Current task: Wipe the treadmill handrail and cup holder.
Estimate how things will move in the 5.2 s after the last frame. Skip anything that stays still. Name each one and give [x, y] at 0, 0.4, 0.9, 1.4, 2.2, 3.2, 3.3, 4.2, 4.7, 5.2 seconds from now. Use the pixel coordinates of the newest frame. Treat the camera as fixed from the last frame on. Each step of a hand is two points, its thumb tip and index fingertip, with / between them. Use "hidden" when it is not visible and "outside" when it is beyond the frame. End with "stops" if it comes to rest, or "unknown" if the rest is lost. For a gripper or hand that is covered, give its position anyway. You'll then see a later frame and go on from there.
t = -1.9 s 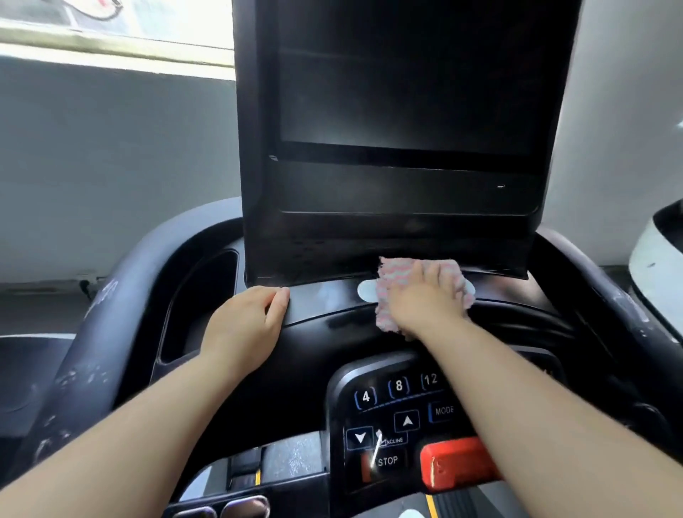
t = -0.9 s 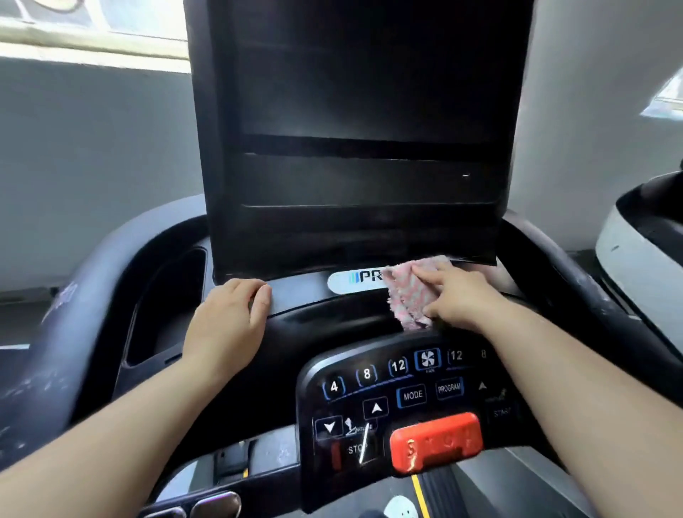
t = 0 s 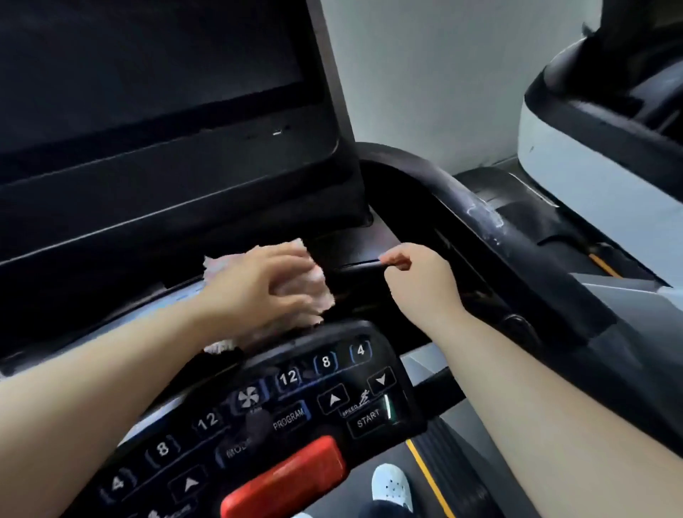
pink and grey striped cleaning cloth: [280, 290] [145, 354] [178, 333] outside outside outside outside outside outside outside
left hand: [326, 298]/[318, 257] [179, 390]/[169, 306] [205, 363]/[196, 275] [22, 486]/outside outside outside outside outside outside outside
right hand: [395, 269]/[378, 259] [287, 246]/[273, 250] [233, 241]/[222, 246] [68, 350]/[62, 360] [26, 395]/[33, 371] [45, 357]/[27, 372] [41, 361]/[22, 377] [38, 386]/[37, 397] [33, 388]/[35, 397] [41, 377]/[41, 392]

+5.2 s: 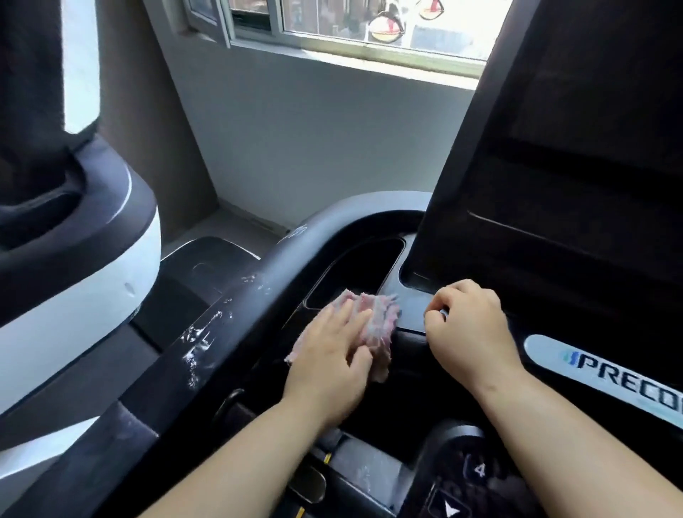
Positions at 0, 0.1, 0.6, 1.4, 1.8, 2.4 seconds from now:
pink and grey striped cleaning cloth: [366, 326] [374, 329] [396, 303] [365, 244] [277, 254] [366, 291]
left hand: [367, 347]/[372, 303] [374, 356]/[380, 305] [398, 304]/[395, 271] [362, 247]/[378, 235] [312, 307]/[308, 299] [348, 296]/[346, 316]
right hand: [440, 312]/[427, 318] [439, 311]/[427, 318] [474, 298]/[460, 287] [455, 303]/[449, 273] [455, 302]/[447, 278] [454, 301]/[446, 280]

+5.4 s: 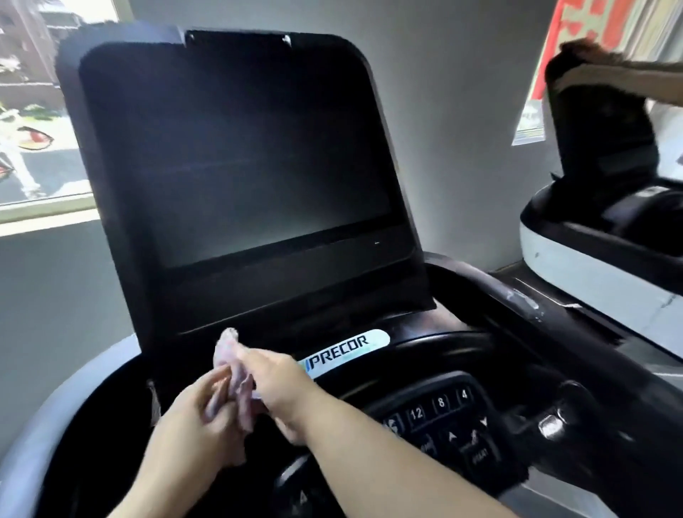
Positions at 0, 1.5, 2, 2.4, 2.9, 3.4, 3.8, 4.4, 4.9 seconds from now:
pink and grey striped cleaning cloth: [233, 376] [459, 310] [470, 327] [429, 286] [510, 319] [485, 326] [512, 349] [521, 375] [452, 329]
left hand: [243, 391]/[244, 368] [445, 320]/[443, 324] [442, 321]/[439, 323] [442, 322]/[437, 325] [443, 319]/[437, 324] [442, 317]/[438, 323] [448, 317]/[442, 326] [393, 353]/[400, 347] [373, 338]/[386, 331]
right hand: [230, 344]/[224, 376] [470, 318]/[467, 319] [476, 330]/[484, 328] [448, 302]/[449, 302] [489, 320]/[500, 327] [506, 331]/[482, 328] [527, 377]/[521, 337] [521, 373]/[523, 357] [441, 325]/[449, 319]

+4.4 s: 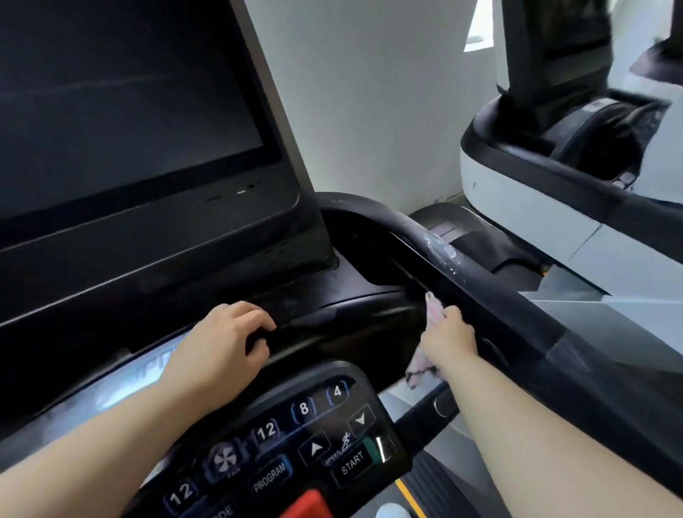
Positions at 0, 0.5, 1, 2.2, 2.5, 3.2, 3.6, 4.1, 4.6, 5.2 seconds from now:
pink and grey striped cleaning cloth: [428, 337] [346, 296] [333, 303] [334, 305] [424, 359] [486, 362] [443, 391] [442, 278] [425, 270] [465, 373]
left hand: [260, 341]/[272, 331] [217, 333]/[234, 322] [347, 305]/[349, 268] [328, 325]/[331, 298] [428, 328]/[428, 330] [496, 378]/[472, 353] [450, 435]/[421, 385] [439, 297]/[430, 270] [429, 282]/[427, 271] [459, 362]/[451, 349]
right hand: [427, 336]/[433, 316] [328, 295]/[346, 283] [384, 316]/[365, 307] [334, 275]/[326, 284] [448, 339]/[468, 332] [551, 345]/[536, 320] [545, 345]/[529, 321] [529, 327]/[510, 305] [514, 318]/[495, 296] [514, 320]/[498, 302]

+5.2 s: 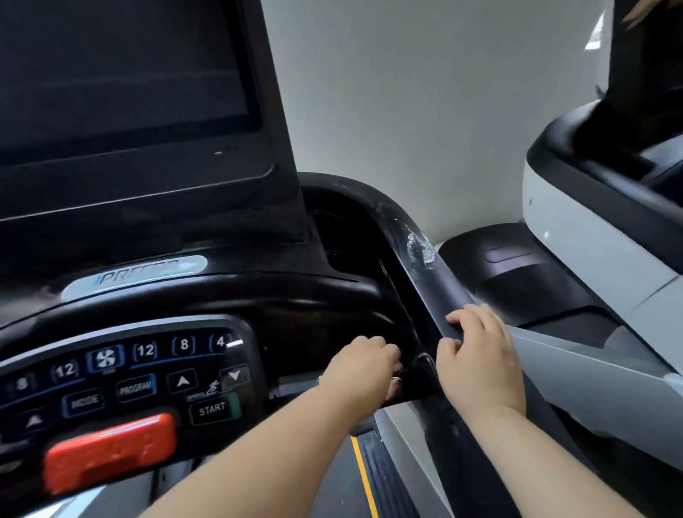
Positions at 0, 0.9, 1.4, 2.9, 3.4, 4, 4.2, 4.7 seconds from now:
pink and grey striped cleaning cloth: [393, 385] outside outside outside outside outside outside outside
left hand: [390, 370]/[389, 356] outside outside outside outside outside outside outside
right hand: [457, 343]/[449, 320] outside outside outside outside outside outside outside

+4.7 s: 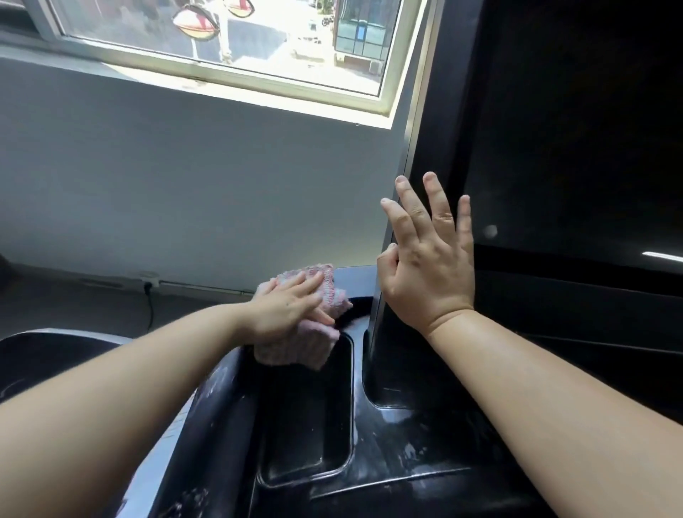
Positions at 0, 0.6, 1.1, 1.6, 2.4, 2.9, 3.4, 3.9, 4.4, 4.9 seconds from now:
pink and grey striped cleaning cloth: [307, 318] [363, 295] [285, 336] [344, 296] [325, 300] [302, 305] [236, 412] [247, 366] [215, 474] outside
left hand: [321, 303]/[339, 300] [380, 304]/[367, 281] [303, 335]/[268, 305] [371, 289]/[335, 274] [328, 334]/[333, 274] [318, 321]/[316, 277] [247, 389]/[203, 386] [268, 410]/[266, 334] [247, 461]/[193, 460] outside
right hand: [396, 243]/[390, 199] [395, 244]/[389, 209] [392, 248]/[386, 223] [388, 250]/[384, 238] [387, 255]/[377, 258] [384, 268]/[381, 284] [324, 345]/[285, 317] [325, 345]/[304, 298] [334, 442]/[302, 393] outside/[305, 505]

